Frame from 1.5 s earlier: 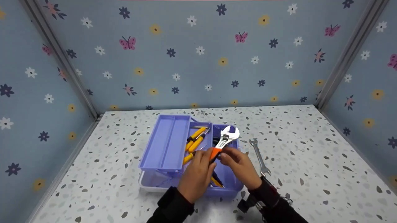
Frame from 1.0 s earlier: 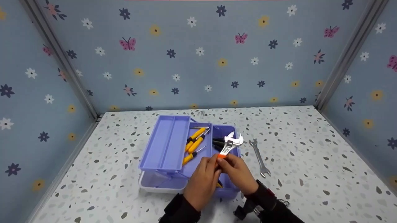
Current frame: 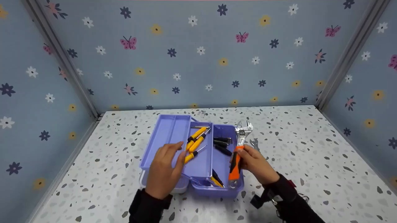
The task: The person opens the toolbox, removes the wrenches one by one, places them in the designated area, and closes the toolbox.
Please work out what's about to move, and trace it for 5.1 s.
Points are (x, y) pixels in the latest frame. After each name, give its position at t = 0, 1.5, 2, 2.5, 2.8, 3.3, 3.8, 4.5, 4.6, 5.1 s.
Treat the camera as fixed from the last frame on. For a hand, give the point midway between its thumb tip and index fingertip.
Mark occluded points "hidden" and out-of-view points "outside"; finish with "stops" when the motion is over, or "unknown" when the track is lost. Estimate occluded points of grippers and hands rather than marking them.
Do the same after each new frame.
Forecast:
adjustable wrench with orange and black handle: (238, 153) (281, 146) (279, 150) (279, 151) stops
left hand: (181, 145) (143, 145) stops
right hand: (230, 149) (272, 143) (270, 149) (272, 150) (273, 154) (273, 155) (273, 157) (269, 142) (263, 136) (232, 142)

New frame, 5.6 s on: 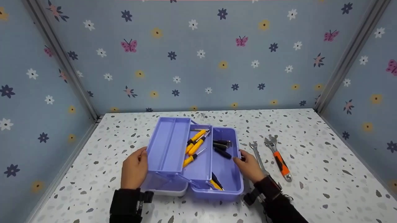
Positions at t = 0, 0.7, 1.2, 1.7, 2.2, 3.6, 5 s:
purple toolbox with white lid: (193, 160) (193, 160) (193, 160) (193, 160) (194, 159) (216, 156) (217, 157)
left hand: (142, 146) (137, 158) (147, 165) (145, 161) (143, 151) (209, 147) (235, 168)

